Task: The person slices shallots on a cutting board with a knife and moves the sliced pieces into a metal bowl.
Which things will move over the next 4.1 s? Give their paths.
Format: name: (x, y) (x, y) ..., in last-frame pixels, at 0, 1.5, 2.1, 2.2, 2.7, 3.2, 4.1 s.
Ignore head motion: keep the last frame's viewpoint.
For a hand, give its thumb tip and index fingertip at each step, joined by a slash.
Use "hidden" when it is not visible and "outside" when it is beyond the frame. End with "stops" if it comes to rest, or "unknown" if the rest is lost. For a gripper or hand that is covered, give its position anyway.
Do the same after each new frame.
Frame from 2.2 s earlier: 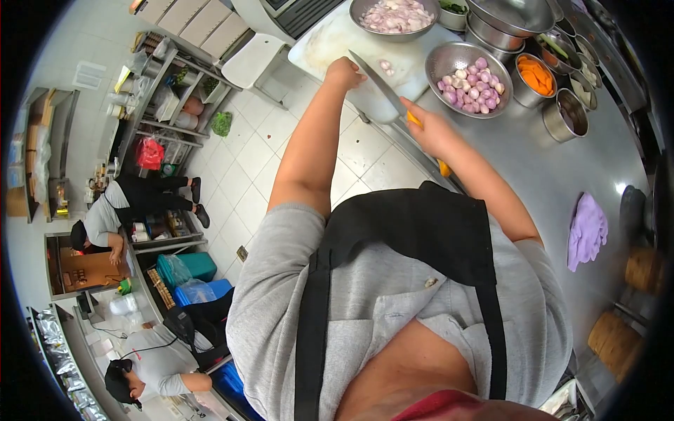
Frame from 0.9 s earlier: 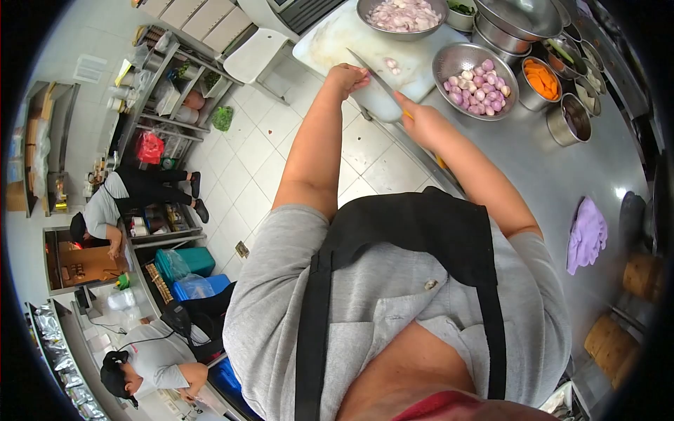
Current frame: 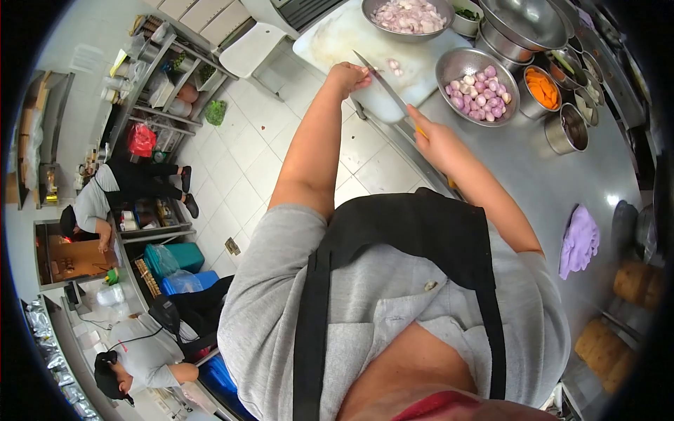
yellow-handled knife: (402, 107) (405, 112) (406, 112) (405, 111) (410, 113) (405, 110) (421, 125)
right hand: (419, 132)/(411, 104) (421, 136)/(414, 108) (423, 138)/(415, 110) (420, 135)/(413, 107) (426, 134)/(416, 104) (417, 128)/(410, 101) (439, 135)/(430, 120)

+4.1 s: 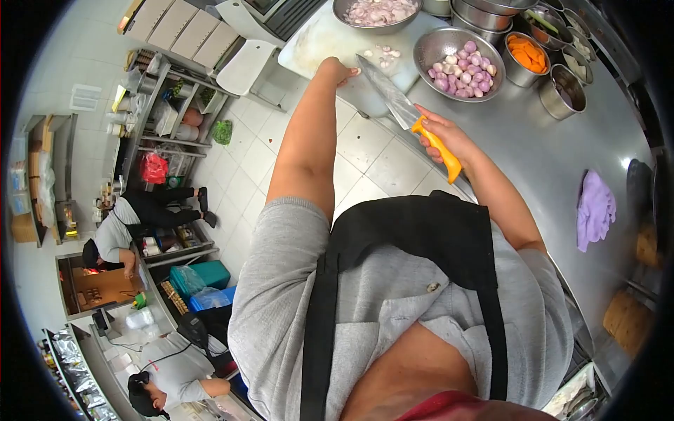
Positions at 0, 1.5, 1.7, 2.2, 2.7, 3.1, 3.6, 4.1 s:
yellow-handled knife: (406, 114) (405, 115) (403, 114) (396, 111) (387, 108) (408, 114) (410, 86) (389, 67)
left hand: (361, 70)/(343, 76) (360, 71)/(348, 71) (357, 70)/(336, 71) (360, 71)/(339, 78) (359, 73)/(338, 76) (353, 62)/(336, 68) (351, 30)/(343, 23) (464, 52)/(470, 40)
right hand: (425, 120)/(416, 106) (421, 122)/(414, 105) (419, 121)/(413, 106) (411, 118)/(406, 103) (402, 115)/(397, 99) (422, 124)/(414, 105) (433, 118)/(421, 91) (430, 123)/(422, 103)

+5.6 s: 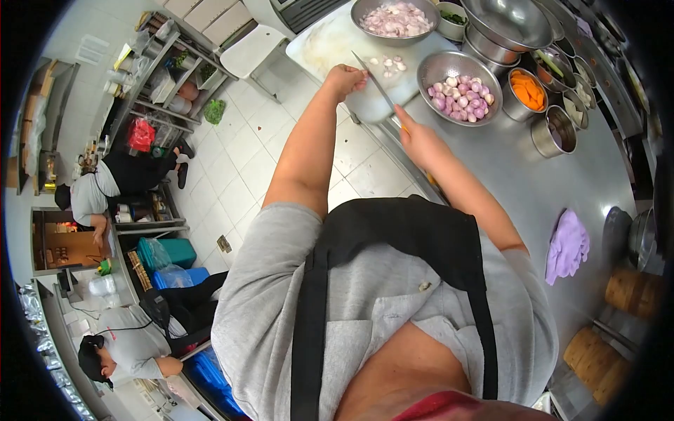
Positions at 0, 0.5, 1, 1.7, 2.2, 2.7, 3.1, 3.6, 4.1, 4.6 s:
right hand: (403, 130)/(399, 104) (402, 127)/(397, 100) (401, 129)/(396, 101) (393, 113)/(387, 89) (407, 136)/(402, 107) (397, 120)/(392, 94) (409, 137)/(402, 108) (397, 116)/(392, 92) (411, 134)/(408, 107) (403, 127)/(399, 100)

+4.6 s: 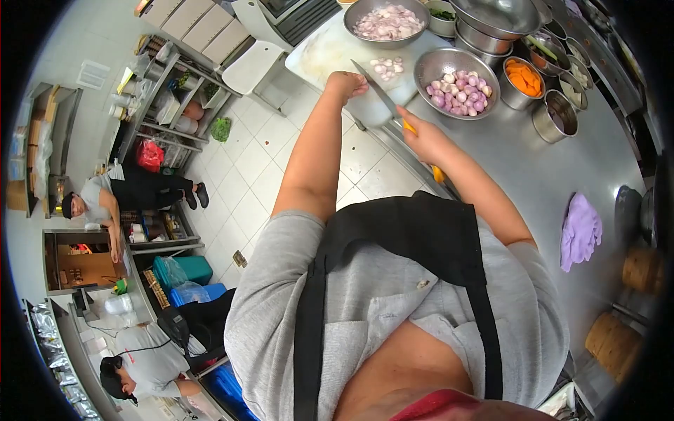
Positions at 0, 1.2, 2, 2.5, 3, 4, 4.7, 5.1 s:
right hand: (405, 127)/(399, 101) (413, 139)/(407, 111) (411, 138)/(405, 110) (402, 127)/(396, 101) (414, 140)/(407, 112) (416, 133)/(412, 110) stops

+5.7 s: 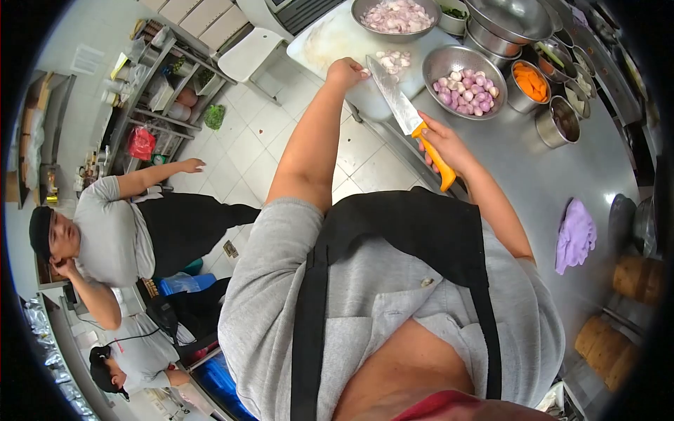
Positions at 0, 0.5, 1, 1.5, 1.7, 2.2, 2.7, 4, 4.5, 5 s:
yellow-handled knife: (409, 118) (410, 117) (401, 108) (386, 102) (393, 115) (405, 110) (400, 108) (399, 103) (387, 94) (416, 112)
peeled shallot: (365, 73) (364, 74) (364, 75) (364, 74) (364, 72) (373, 64) (348, 72) (347, 74) hidden hidden
left hand: (367, 72)/(358, 67) (366, 77)/(351, 74) (366, 75)/(343, 79) (364, 77)/(349, 76) (364, 74)/(350, 71) (374, 69)/(369, 56) (352, 68)/(347, 66) (361, 36)/(359, 28) (346, 51)/(372, 53) (354, 40)/(379, 47)
right hand: (424, 129)/(419, 112) (423, 130)/(419, 112) (412, 122)/(410, 102) (395, 113)/(393, 93) (405, 129)/(401, 109) (416, 124)/(414, 101) (410, 123)/(407, 102) (409, 118)/(407, 98) (402, 108)/(398, 88) (436, 132)/(430, 111)

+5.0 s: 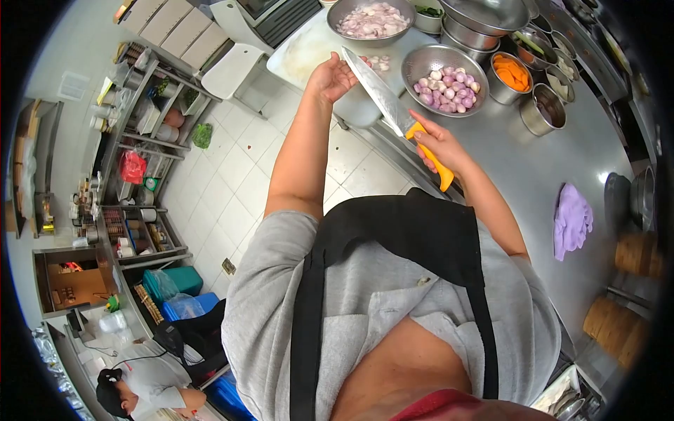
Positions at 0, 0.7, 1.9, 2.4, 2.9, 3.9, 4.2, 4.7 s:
yellow-handled knife: (398, 116) (420, 147) (384, 135) (378, 131) (366, 126) (385, 141) (394, 112) (411, 127)
left hand: (331, 49)/(357, 54) (365, 50)/(362, 45) (333, 86)/(318, 89) (336, 86)/(317, 89) (335, 86)/(317, 85) (331, 79)/(316, 82) (343, 68)/(341, 66) (337, 77)/(352, 66)
right hand: (420, 134)/(413, 113) (434, 167)/(430, 142) (402, 146)/(395, 130) (393, 142)/(390, 124) (380, 138)/(378, 120) (401, 153)/(395, 131) (421, 144)/(407, 115) (440, 167)/(426, 139)

